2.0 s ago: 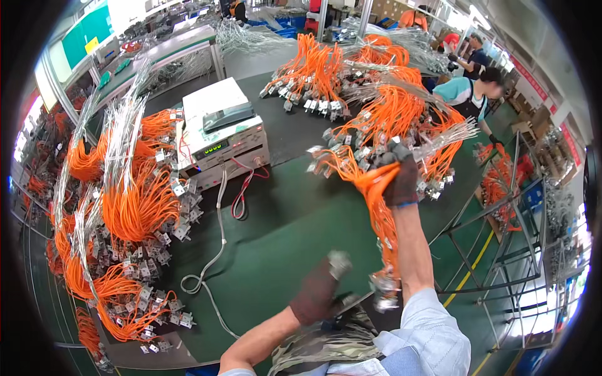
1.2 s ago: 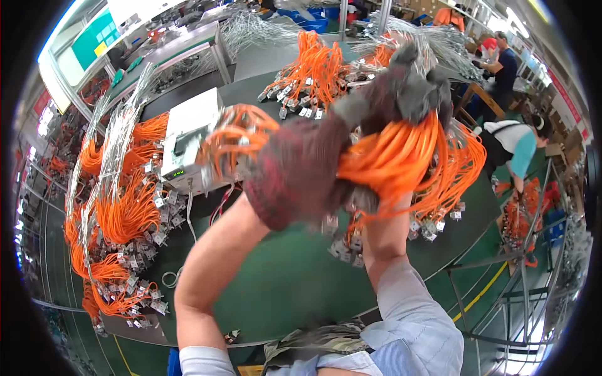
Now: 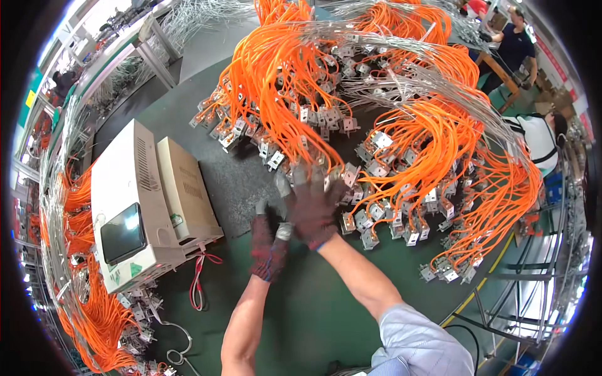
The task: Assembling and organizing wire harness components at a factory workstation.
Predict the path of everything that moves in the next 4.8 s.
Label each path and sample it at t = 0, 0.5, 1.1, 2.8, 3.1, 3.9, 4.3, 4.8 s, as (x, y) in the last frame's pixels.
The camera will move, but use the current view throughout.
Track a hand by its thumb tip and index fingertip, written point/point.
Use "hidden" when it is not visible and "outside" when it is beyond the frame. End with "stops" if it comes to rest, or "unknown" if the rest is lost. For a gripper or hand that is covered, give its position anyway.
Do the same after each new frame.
orange wire harness bundle with metal connectors: (277, 94) (272, 71) (262, 52) (258, 45) stops
left hand: (287, 226)/(261, 202) (299, 237)/(274, 208) (308, 237)/(283, 207) outside outside (84, 340)/(82, 337) outside unknown
right hand: (288, 199)/(283, 179) (291, 115)/(291, 92) (283, 89)/(284, 71) (74, 284)/(85, 263) (77, 293)/(78, 280) outside outside outside

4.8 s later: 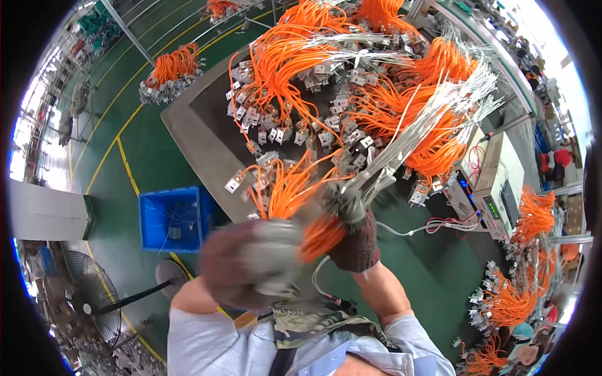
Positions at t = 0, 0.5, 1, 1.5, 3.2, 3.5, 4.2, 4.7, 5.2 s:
orange wire harness bundle with metal connectors: (306, 211) (356, 318) (462, 334) (470, 361) (433, 285) (423, 273) (429, 277) stops
left hand: (287, 252)/(285, 222) (261, 167)/(270, 161) (353, 267)/(361, 252) (344, 313)/(364, 303) (435, 268)/(441, 257) (420, 250)/(423, 240) (445, 256)/(455, 243) (390, 307)/(408, 293) (397, 301)/(400, 291)
right hand: (353, 200)/(320, 188) (462, 310)/(459, 297) (518, 334)/(527, 322) (490, 370)/(495, 364) (410, 303)/(429, 297) (425, 324)/(441, 321) (382, 319)/(402, 316) (381, 310)/(407, 310) (384, 310)/(398, 303)

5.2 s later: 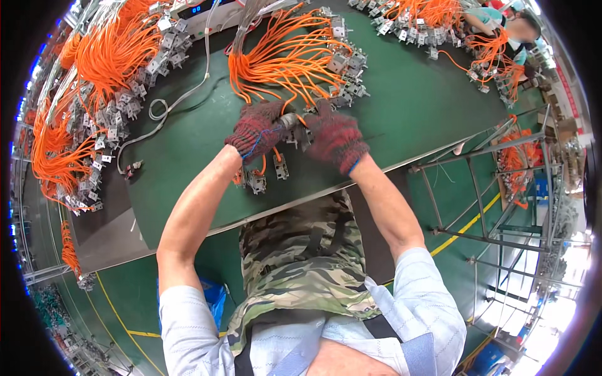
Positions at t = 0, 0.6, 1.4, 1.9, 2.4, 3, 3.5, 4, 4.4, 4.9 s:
orange wire harness bundle with metal connectors: (277, 64) (276, 76) (282, 67) (287, 58) (284, 58) (283, 60) (284, 64) (282, 64) (275, 67) (272, 80)
left hand: (292, 120)/(288, 113) (261, 169)/(238, 121) (268, 189)/(255, 145) (318, 104)/(320, 89) (320, 118)/(311, 103) (313, 111)/(313, 96) (314, 134)/(317, 126) (340, 104)/(334, 87) (352, 132)/(347, 114) (286, 184)/(294, 167)
right hand: (309, 144)/(309, 122) (310, 169)/(311, 137) (306, 157)/(308, 120) (341, 107)/(345, 81) (339, 117)/(340, 95) (337, 99)/(341, 74) (335, 136)/(326, 112) (355, 91)/(376, 58) (342, 90)/(355, 54) (314, 151)/(312, 126)

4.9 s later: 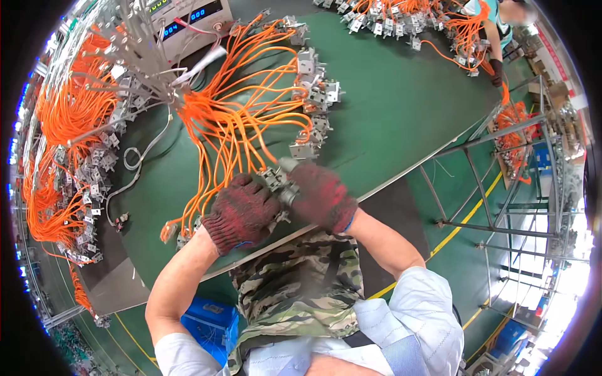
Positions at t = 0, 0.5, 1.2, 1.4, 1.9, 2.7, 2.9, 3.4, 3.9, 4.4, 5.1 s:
left hand: (267, 223)/(272, 204) (283, 186)/(282, 169) (280, 183)/(285, 152) (276, 188)/(276, 163) (274, 162)/(277, 146) (302, 146)/(299, 122) (297, 119)/(287, 106) (280, 165)/(280, 150) (279, 174)/(277, 163) (297, 134)/(285, 118) (300, 138)/(288, 112)
right hand: (289, 185)/(281, 159) (310, 185)/(305, 164) (312, 187)/(312, 169) (292, 169)/(300, 153) (294, 143)/(304, 121) (325, 111)/(337, 85) (304, 128)/(312, 102) (292, 166)/(301, 144) (320, 176)/(325, 153) (307, 93)/(302, 67) (300, 127)/(301, 84)

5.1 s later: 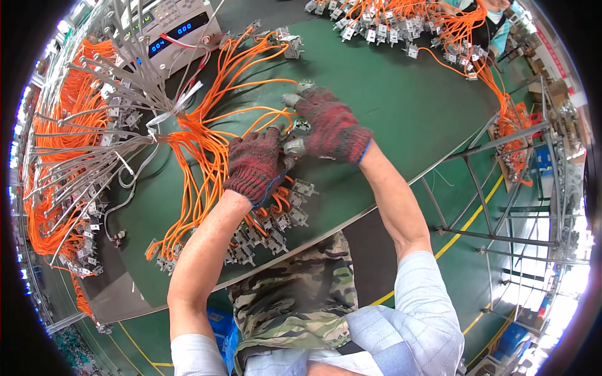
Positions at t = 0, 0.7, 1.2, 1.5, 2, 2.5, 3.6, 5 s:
orange wire harness bundle with metal connectors: (209, 141) (210, 145) (211, 144) (213, 142) (209, 141) (211, 147) (221, 156) (228, 154)
left hand: (291, 159)/(277, 131) (291, 167)/(286, 138) (283, 157)/(287, 139) (282, 152)/(288, 137) (285, 168)/(300, 148) (314, 154)/(297, 141) (231, 49)/(224, 70) (254, 74)/(246, 77)
right hand: (289, 148)/(290, 102) (297, 97)/(285, 84) (314, 149)/(299, 110) (317, 147)/(300, 128) (322, 131)/(307, 125) (318, 134)/(309, 122) (303, 77)/(293, 67) (315, 73)/(312, 58)

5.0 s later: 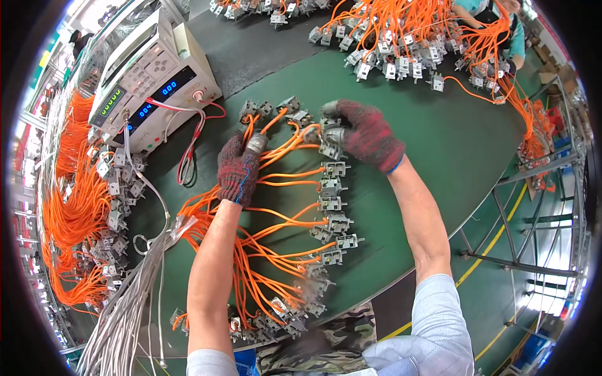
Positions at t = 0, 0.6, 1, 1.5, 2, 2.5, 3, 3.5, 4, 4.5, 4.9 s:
orange wire harness bundle with metal connectors: (240, 235) (241, 234) (240, 231) (240, 229) (249, 236) (258, 237) (262, 236) (262, 238) (261, 240) (262, 241) (232, 234)
left hand: (258, 136)/(250, 134) (245, 134)/(235, 132) (248, 132)/(238, 127) (246, 121)/(240, 119) (287, 149)/(286, 147) (298, 140)/(291, 131) (299, 137)/(290, 125) (304, 149)/(300, 134) (298, 141)/(292, 129) (322, 171)/(322, 155) (311, 205)/(311, 188)
right hand: (328, 133)/(324, 113) (297, 99)/(297, 89) (296, 104)/(295, 94) (270, 95)/(276, 80) (322, 137)/(333, 137) (339, 134)/(346, 119) (353, 160)/(351, 150) (359, 151)/(359, 135) (346, 153)/(342, 139) (370, 178)/(370, 170) (387, 157)/(386, 146)

